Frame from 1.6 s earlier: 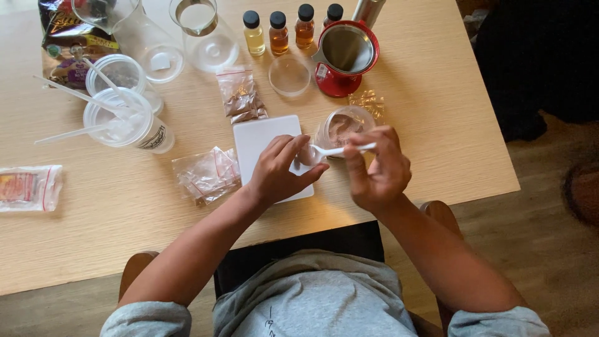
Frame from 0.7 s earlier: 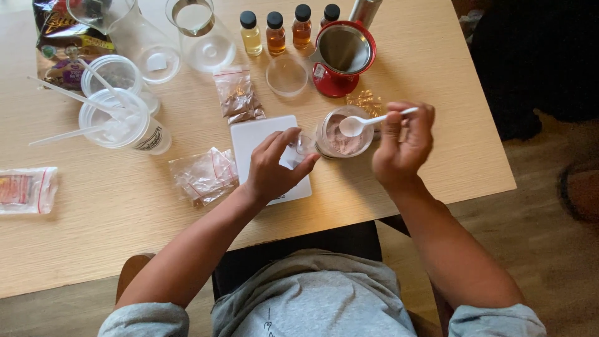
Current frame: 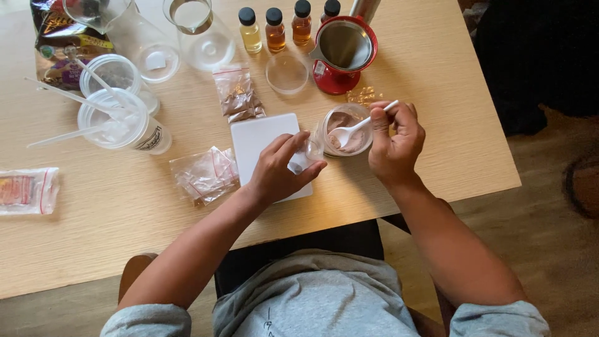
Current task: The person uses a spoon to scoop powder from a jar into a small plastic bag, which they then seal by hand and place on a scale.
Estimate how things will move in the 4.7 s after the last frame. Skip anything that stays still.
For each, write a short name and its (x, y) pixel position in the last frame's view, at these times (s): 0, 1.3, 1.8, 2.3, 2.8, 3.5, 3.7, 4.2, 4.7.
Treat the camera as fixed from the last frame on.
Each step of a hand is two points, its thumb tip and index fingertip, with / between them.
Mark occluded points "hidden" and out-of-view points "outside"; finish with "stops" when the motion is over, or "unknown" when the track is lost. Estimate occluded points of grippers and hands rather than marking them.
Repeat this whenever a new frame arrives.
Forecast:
white plastic spoon: (361, 124) (355, 130) (326, 160) (381, 118) (352, 125) (366, 129) stops
small clear zip bag with red stripe: (305, 154) (305, 155) (303, 160) (299, 149) (297, 144) (289, 149) (270, 158) (262, 170) (266, 174)
left hand: (321, 162)/(310, 134) (321, 161)/(310, 135) (322, 159)/(307, 137) (315, 151)/(300, 130) (311, 147)/(299, 126) (302, 148)/(283, 124) (284, 156)/(267, 133) (256, 160)/(261, 157) (255, 161)/(260, 165)
right hand: (376, 108)/(373, 111) (376, 113)/(373, 113) (327, 169)/(325, 154) (414, 110)/(405, 104) (364, 114)/(360, 112) (295, 159)/(292, 137) (279, 153)/(272, 152) (274, 158)/(268, 148) (277, 160)/(270, 145)

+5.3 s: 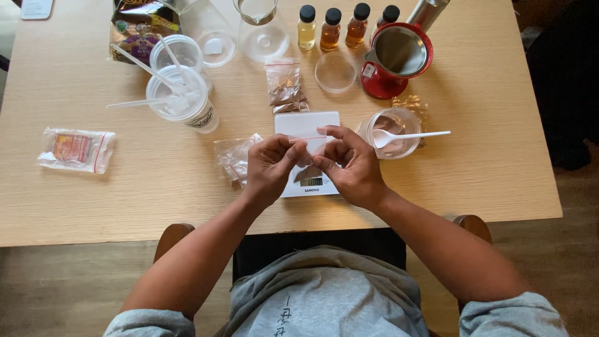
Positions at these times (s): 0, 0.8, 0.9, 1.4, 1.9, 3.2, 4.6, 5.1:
small clear zip bag with red stripe: (308, 157) (304, 137) (305, 141) (304, 144) (304, 144) (300, 146) (280, 80) (279, 80)
left hand: (304, 145)/(307, 149) (305, 157)/(301, 142) (308, 161)/(301, 144) (286, 140)/(280, 114) (290, 142)/(289, 122) (291, 139)/(286, 126) (266, 120)/(262, 100) (264, 135)/(266, 123)
right hand: (315, 159)/(319, 129) (320, 157)/(328, 125) (319, 161)/(321, 138) (324, 156)/(320, 147) (325, 154)/(319, 146) (312, 156)/(304, 153) (285, 85)/(283, 73) (287, 90)/(282, 85)

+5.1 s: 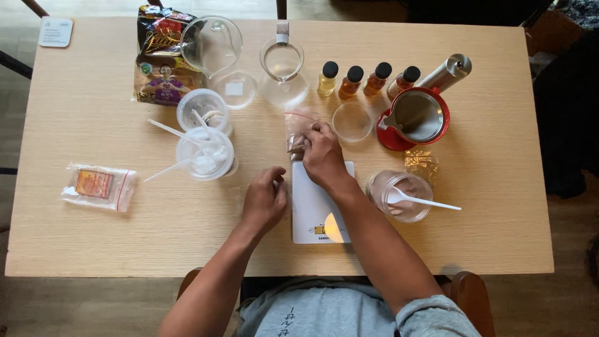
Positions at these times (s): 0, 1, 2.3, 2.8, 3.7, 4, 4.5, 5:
small clear zip bag with red stripe: hidden (271, 196) (331, 237) (332, 243) (331, 249) (328, 246) (332, 245) (374, 218)
left hand: (282, 184)/(285, 172) (269, 202)/(266, 194) (335, 247)/(334, 236) (325, 239)/(325, 241) (343, 261)/(339, 235) (335, 252)/(328, 226) (343, 251)/(333, 225) (389, 235)/(377, 202)
right hand: (306, 141)/(302, 134) (315, 225)/(306, 211) (333, 239)/(337, 245) (339, 236)/(344, 244) (343, 241)/(339, 246) (342, 256)/(333, 255) (346, 260)/(338, 258) (453, 215)/(483, 202)

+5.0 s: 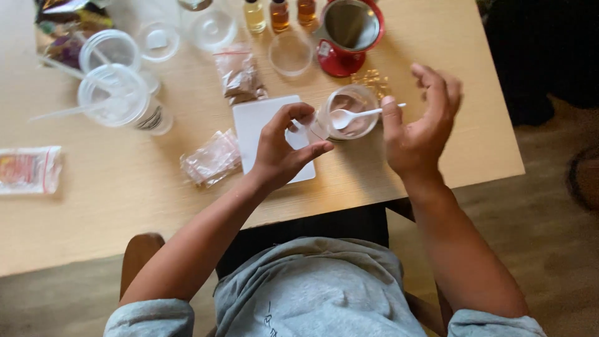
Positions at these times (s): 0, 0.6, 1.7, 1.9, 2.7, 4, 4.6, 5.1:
white plastic spoon: (367, 113) (355, 109) (353, 115) (351, 121) (359, 122) (376, 111) (371, 117) (336, 146)
small clear zip bag with red stripe: (312, 129) (312, 132) (315, 142) (317, 145) (308, 142) (303, 134) (305, 135) (304, 142)
left hand: (331, 145)/(311, 111) (324, 150)/(311, 113) (329, 161)/(317, 127) (330, 163)/(319, 129) (323, 156)/(315, 122) (317, 146)/(304, 115) (319, 150)/(306, 118) (323, 151)/(309, 125)
right hand: (388, 99)/(411, 69) (362, 123)/(361, 113) (364, 134)/(364, 126) (343, 137)/(346, 136) (375, 114)/(373, 114) (410, 96)/(402, 98) (406, 102)/(399, 105) (342, 151)/(340, 142)

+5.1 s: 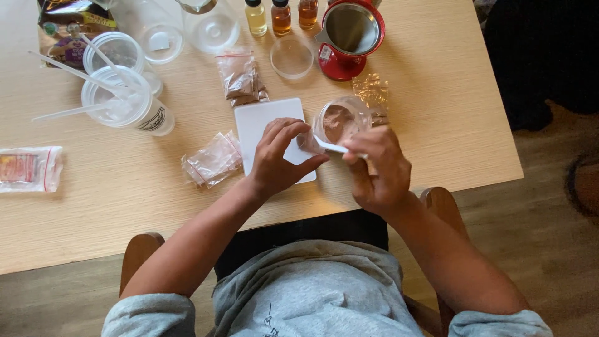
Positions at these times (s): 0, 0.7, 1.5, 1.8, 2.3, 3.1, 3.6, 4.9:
white plastic spoon: (337, 148) (371, 117) (364, 117) (370, 115) (376, 116) (345, 138) (362, 130) (355, 131)
small clear zip bag with red stripe: (305, 143) (303, 138) (303, 137) (303, 137) (306, 139) (299, 146) (290, 128) (269, 159)
left hand: (324, 153)/(310, 126) (318, 146)/(304, 119) (318, 149)/(304, 117) (318, 149)/(305, 117) (322, 151)/(308, 120) (322, 149)/(307, 124) (303, 130)/(281, 105) (266, 149)/(268, 150)
right hand: (343, 152)/(341, 143) (391, 113)/(386, 108) (392, 102)/(385, 102) (403, 100)/(395, 102) (415, 103)/(406, 104) (370, 141)/(364, 132) (373, 114)/(383, 94) (283, 143)/(282, 129)

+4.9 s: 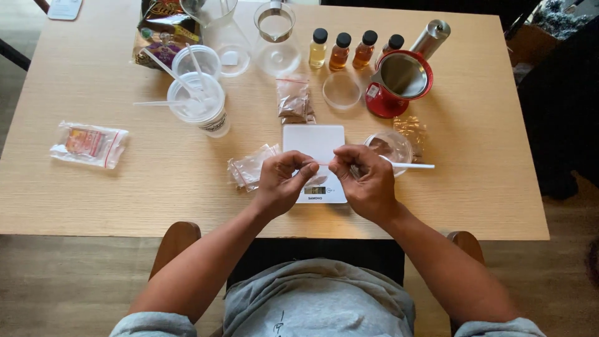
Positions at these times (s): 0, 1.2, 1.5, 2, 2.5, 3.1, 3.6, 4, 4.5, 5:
small clear zip bag with red stripe: (320, 173) (320, 177) (319, 178) (315, 165) (314, 159) (314, 159) (314, 159) (314, 159) (308, 153) (303, 153)
left hand: (318, 164)/(318, 166) (315, 167)/(317, 170) (315, 167)/(316, 170) (306, 152)/(305, 146) (297, 150)/(295, 130) (301, 157)/(306, 139) (302, 159)/(308, 143) (302, 158)/(310, 144) (298, 149)/(293, 150) (295, 144)/(299, 146)
right hand: (334, 162)/(336, 149) (330, 170)/(332, 153) (327, 171)/(332, 151) (323, 170)/(333, 135) (334, 170)/(332, 151) (331, 167)/(330, 151) (331, 168)/(328, 152) (326, 172)/(322, 157) (321, 166)/(316, 155) (325, 180)/(316, 165)

